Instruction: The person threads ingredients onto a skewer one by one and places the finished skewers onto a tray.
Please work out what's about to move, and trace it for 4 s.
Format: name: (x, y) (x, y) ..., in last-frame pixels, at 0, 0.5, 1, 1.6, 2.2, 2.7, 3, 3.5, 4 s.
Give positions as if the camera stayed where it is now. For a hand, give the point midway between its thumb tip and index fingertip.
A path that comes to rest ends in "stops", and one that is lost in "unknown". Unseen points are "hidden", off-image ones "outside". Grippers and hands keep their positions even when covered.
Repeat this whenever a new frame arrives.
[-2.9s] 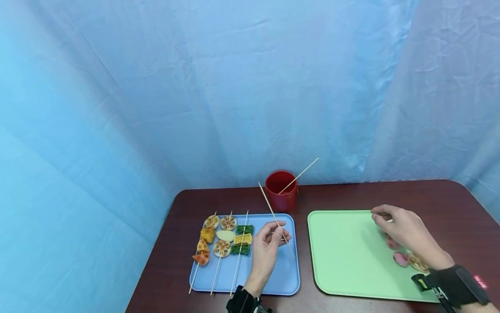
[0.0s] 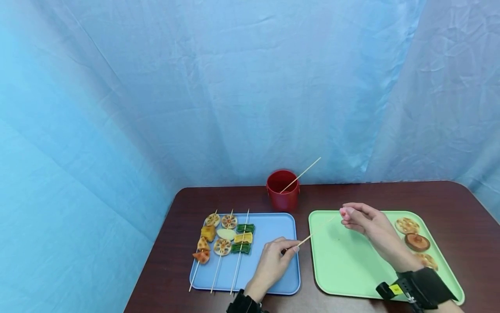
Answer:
pink meatball: (345, 213) (343, 210) (341, 211) (334, 213) (323, 219) (313, 226) (312, 229) (309, 232) (307, 232)
right hand: (345, 207) (343, 205) (342, 204) (334, 208) (324, 213) (313, 222) (311, 224) (310, 228) (333, 216)

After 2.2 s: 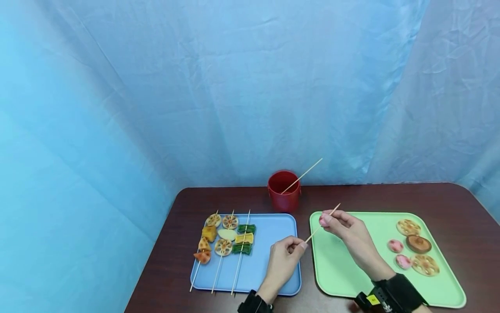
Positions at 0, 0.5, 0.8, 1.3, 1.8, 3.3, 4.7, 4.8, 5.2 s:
bamboo skewer: (307, 241) (308, 237) (308, 237) (307, 236) (304, 238) (297, 238) stops
pink meatball: (324, 220) (314, 227) (313, 229) (311, 233) (308, 233) (300, 233) stops
pink meatball: (395, 246) (395, 246) (395, 246) (395, 246) (395, 246) (395, 245) (389, 235) (386, 232) (372, 225)
left hand: (307, 244) (310, 240) (309, 240) (310, 240) (306, 240) (298, 240) stops
right hand: (325, 214) (314, 222) (313, 225) (311, 228) (334, 217) (385, 235) (379, 233) (376, 230) (364, 223)

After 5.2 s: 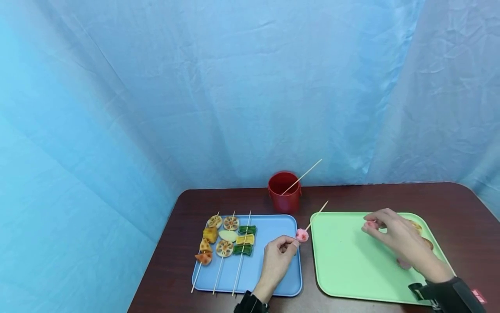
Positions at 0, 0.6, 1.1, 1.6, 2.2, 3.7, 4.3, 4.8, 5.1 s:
bamboo skewer: (298, 239) (299, 242) (300, 242) (301, 243) (300, 244) (304, 248) stops
pink meatball: (302, 235) (303, 236) (304, 237) (305, 238) (303, 239) (308, 244) stops
pink meatball: (371, 226) (352, 221) (343, 217) (344, 214) (343, 215) (341, 207) (336, 210) (326, 220) (324, 223)
right hand: (364, 223) (348, 215) (344, 212) (345, 210) (344, 209) (342, 203) (338, 206) (327, 216) (324, 220)

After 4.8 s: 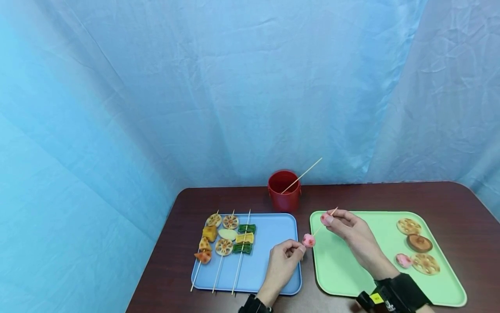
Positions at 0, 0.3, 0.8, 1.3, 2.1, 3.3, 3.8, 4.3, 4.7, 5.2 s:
pink meatball: (327, 219) (324, 223) (317, 230) (315, 229) (310, 229) stops
pink meatball: (403, 260) (403, 260) (403, 260) (403, 260) (403, 260) (403, 260) (403, 258) (384, 244) (368, 231) (362, 227)
right hand: (327, 215) (324, 219) (317, 227) (330, 221) (365, 227) (393, 258) (403, 259) (377, 243) (362, 226) (359, 220)

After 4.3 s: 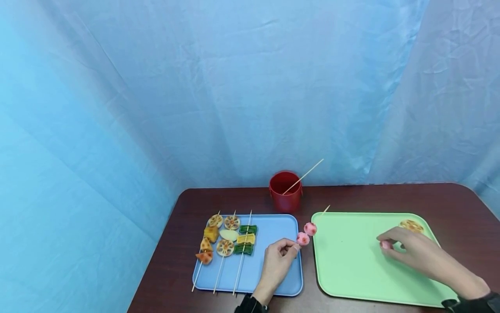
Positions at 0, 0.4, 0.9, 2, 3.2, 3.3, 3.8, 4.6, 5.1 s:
bamboo skewer: (298, 244) (299, 245) (300, 246) (300, 249) (306, 251) stops
pink meatball: (303, 238) (303, 239) (304, 240) (305, 243) (310, 244) stops
pink meatball: (310, 229) (310, 230) (312, 230) (312, 234) (318, 235) stops
pink meatball: (386, 245) (370, 232) (363, 229) (349, 217) (340, 210) (339, 212) (333, 217) (332, 220) (330, 221)
left hand: (301, 246) (301, 247) (302, 248) (302, 251) (307, 252) stops
right hand: (379, 244) (364, 227) (361, 222) (349, 214) (339, 206) (338, 207) (332, 212) (330, 217) (329, 219)

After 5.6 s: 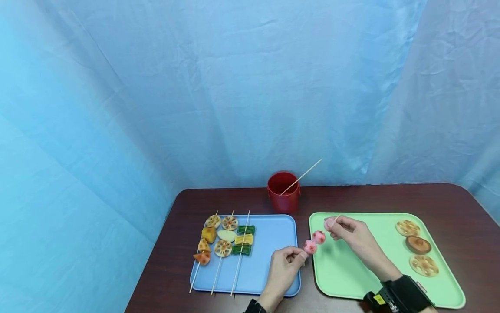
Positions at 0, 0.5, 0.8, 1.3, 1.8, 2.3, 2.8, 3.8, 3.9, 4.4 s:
bamboo skewer: (305, 253) (306, 251) (306, 252) (293, 253) (275, 253) (265, 252) (261, 254) stops
pink meatball: (310, 247) (310, 245) (309, 245) (297, 246) (278, 244) (266, 242) (262, 245) hidden hidden hidden
pink meatball: (318, 237) (318, 234) (316, 234) (302, 234) (282, 232) (268, 231) (263, 234) hidden hidden hidden
pink meatball: (330, 224) (326, 224) (322, 223) (307, 222) (286, 220) (269, 220) (264, 224) stops
left hand: (308, 254) (309, 253) (308, 254) (295, 254) (278, 254) (268, 253) (264, 256) (285, 230) (287, 230) (288, 236)
right hand: (327, 224) (325, 220) (321, 218) (331, 216) (336, 216) (334, 219) (334, 220) (328, 188) (326, 184) (316, 168)

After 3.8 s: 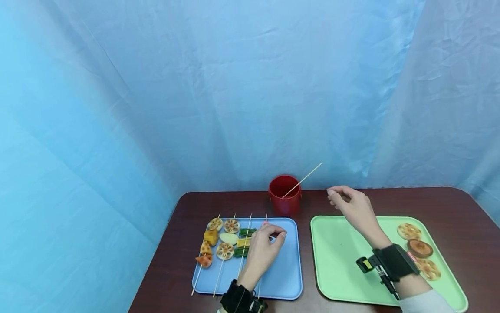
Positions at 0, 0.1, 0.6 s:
right hand: (329, 191) (327, 187) (317, 171)

